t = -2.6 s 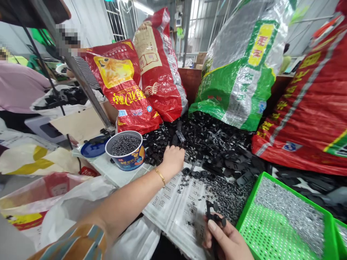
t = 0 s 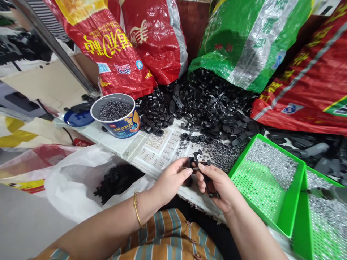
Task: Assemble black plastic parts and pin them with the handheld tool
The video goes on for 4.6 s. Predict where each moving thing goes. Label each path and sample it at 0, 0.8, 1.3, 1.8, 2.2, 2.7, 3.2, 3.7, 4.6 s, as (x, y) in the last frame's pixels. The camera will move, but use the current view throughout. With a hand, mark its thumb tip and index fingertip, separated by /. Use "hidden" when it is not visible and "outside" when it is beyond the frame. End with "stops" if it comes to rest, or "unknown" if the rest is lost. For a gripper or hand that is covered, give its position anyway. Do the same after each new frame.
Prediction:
black plastic base with round knobs: (204, 172) (196, 177) (197, 176) (198, 176) (199, 177) (195, 174) (194, 169) stops
small black plastic lever piece: (191, 163) (189, 168) (191, 169) (192, 167) (193, 168) (189, 164) (186, 159) stops
left hand: (193, 170)/(196, 163) (194, 169)/(196, 163) (196, 170)/(199, 164) (198, 169)/(200, 164) (197, 168)/(200, 164) (198, 175)/(198, 161) (196, 170)/(194, 156) (197, 172)/(194, 158) (195, 170)/(184, 146)
right hand: (198, 164)/(194, 167) (194, 169)/(199, 165) (195, 169)/(200, 166) (196, 168)/(201, 165) (196, 169)/(202, 166) (199, 170)/(201, 166) (195, 176)/(198, 177) (195, 179)/(200, 178) (196, 179)/(199, 177)

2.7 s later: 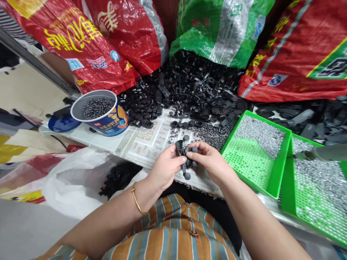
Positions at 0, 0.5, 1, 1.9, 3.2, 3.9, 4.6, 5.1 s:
black plastic base with round knobs: (187, 157) (184, 153) (186, 153) (184, 152) (187, 160) (178, 161) (188, 160) (185, 154)
flat black plastic cover plate: hidden hidden hidden hidden hidden hidden (202, 141) (207, 148)
left hand: (188, 158)/(188, 146) (186, 153)/(183, 141) (187, 155)/(183, 142) (185, 154)/(173, 133) (189, 159)/(185, 141) (180, 154)/(176, 146) (194, 157)/(196, 144) (187, 148)/(182, 138)
right hand: (189, 153)/(192, 150) (185, 160)/(190, 160) (186, 162)/(191, 161) (187, 162)/(191, 160) (186, 153)/(193, 153) (232, 119)/(223, 119) (210, 155)/(198, 148) (213, 149)/(213, 145)

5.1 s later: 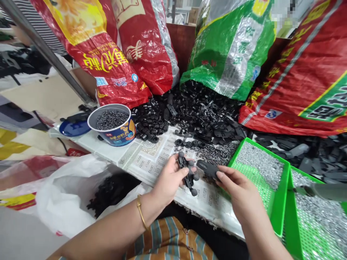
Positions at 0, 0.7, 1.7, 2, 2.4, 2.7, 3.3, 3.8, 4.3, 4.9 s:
black plastic base with round knobs: (188, 174) (185, 167) (186, 168) (186, 168) (186, 169) (187, 168) (190, 168) (188, 179) (196, 176) (196, 179)
flat black plastic cover plate: (209, 170) (191, 174) (189, 173) (188, 174) (188, 174) (189, 171) (196, 173) (192, 186) (196, 182) (197, 184)
left hand: (190, 168)/(185, 157) (186, 167)/(180, 157) (187, 168)/(181, 162) (186, 168)/(181, 163) (187, 169)/(181, 164) (186, 168)/(183, 163) (187, 165)/(182, 159) (189, 174)/(194, 175) (187, 180)/(186, 176) (190, 182)/(188, 184)
right hand: (215, 172)/(215, 168) (194, 177)/(198, 177) (195, 174)/(201, 185) (194, 176)/(201, 186) (195, 175)/(201, 183) (196, 173)/(198, 175) (198, 180)/(198, 177) (204, 186)/(201, 181) (206, 187)/(207, 182) (207, 190)/(207, 186)

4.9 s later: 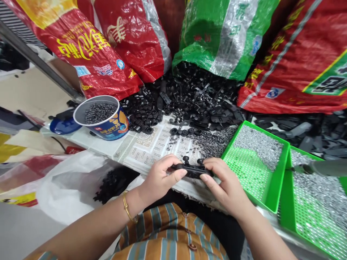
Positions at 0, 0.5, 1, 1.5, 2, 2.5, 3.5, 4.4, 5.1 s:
black plastic base with round knobs: (192, 167) (204, 181) (209, 182) stops
flat black plastic cover plate: (192, 172) (203, 186) (211, 181) stops
gray electric screwdriver: (327, 168) (327, 168) outside outside outside outside hidden hidden outside
left hand: (185, 170)/(183, 173) (199, 190)/(198, 191) (215, 177)/(211, 179) (214, 178)/(208, 179) (213, 176)/(210, 178) (213, 177)/(210, 178) (216, 178)/(210, 179) (215, 178)/(210, 180) (218, 180)/(209, 177)
right hand: (203, 176)/(203, 173) (208, 191)/(210, 186) outside outside/(324, 172) outside/(306, 168) outside/(308, 170) outside/(297, 172) (325, 205)/(267, 183) unknown

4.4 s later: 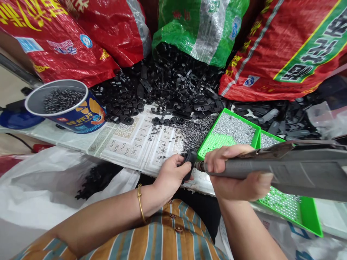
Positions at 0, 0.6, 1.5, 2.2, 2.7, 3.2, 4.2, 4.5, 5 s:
black plastic base with round knobs: (188, 165) (189, 166) (185, 175) (188, 172) (188, 171) (189, 163) (193, 147) (192, 149) (195, 150)
flat black plastic cover plate: (190, 164) (191, 165) (187, 174) (189, 174) (189, 174) (191, 163) (195, 146) (194, 147) (196, 149)
gray electric screwdriver: (287, 169) (314, 172) (310, 156) (293, 158) (285, 165) (306, 150) (335, 155) (297, 148) (323, 156)
left hand: (193, 163)/(189, 165) (195, 164)/(189, 162) (193, 165)/(191, 163) (195, 166)/(191, 162) (197, 165)/(191, 164) (197, 156)/(193, 152) (192, 158)/(187, 159) (187, 157)/(183, 159) (189, 157)/(186, 158)
right hand: (273, 173)/(232, 160) outside/(293, 148) (287, 156)/(258, 141) (299, 163)/(248, 142) (268, 170)/(229, 156) (250, 148)/(251, 134) (292, 151)/(269, 137) (268, 146)/(252, 137) (301, 152)/(269, 139)

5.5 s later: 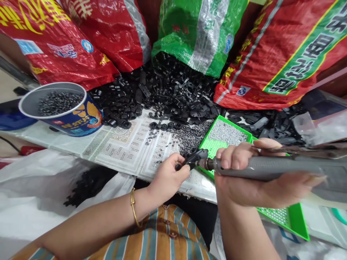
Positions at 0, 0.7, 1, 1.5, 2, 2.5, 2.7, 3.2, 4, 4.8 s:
black plastic base with round knobs: (191, 160) (192, 162) (195, 161) (200, 166) (193, 171) (135, 151) (133, 148) (141, 146) (155, 157) (188, 176)
flat black plastic cover plate: (194, 158) (194, 160) (198, 159) (202, 165) (195, 173) (137, 151) (134, 146) (143, 144) (157, 154) (189, 176)
gray electric screwdriver: (290, 169) hidden hidden (335, 179) (247, 148) (247, 148) (247, 148) (247, 148) (247, 148) outside
black plastic ring clip: hidden hidden hidden hidden hidden (151, 128) (152, 124) (148, 148) (160, 153) (192, 173)
left hand: (188, 166)/(185, 167) (190, 167)/(187, 168) (192, 166)/(189, 168) (192, 172)/(189, 173) (183, 185)/(180, 176) (132, 146)/(138, 148) (131, 143)/(136, 143) (143, 148)/(148, 142) (155, 150)/(159, 151) (195, 171)/(194, 175)
right hand: (332, 171)/(264, 145) (278, 175)/(244, 168) outside/(273, 150) (304, 173)/(301, 162) (209, 161)/(207, 151) (154, 125)/(146, 121) (151, 129)/(146, 122) (150, 152)/(148, 141) (158, 157)/(162, 153) (303, 136)/(312, 138)

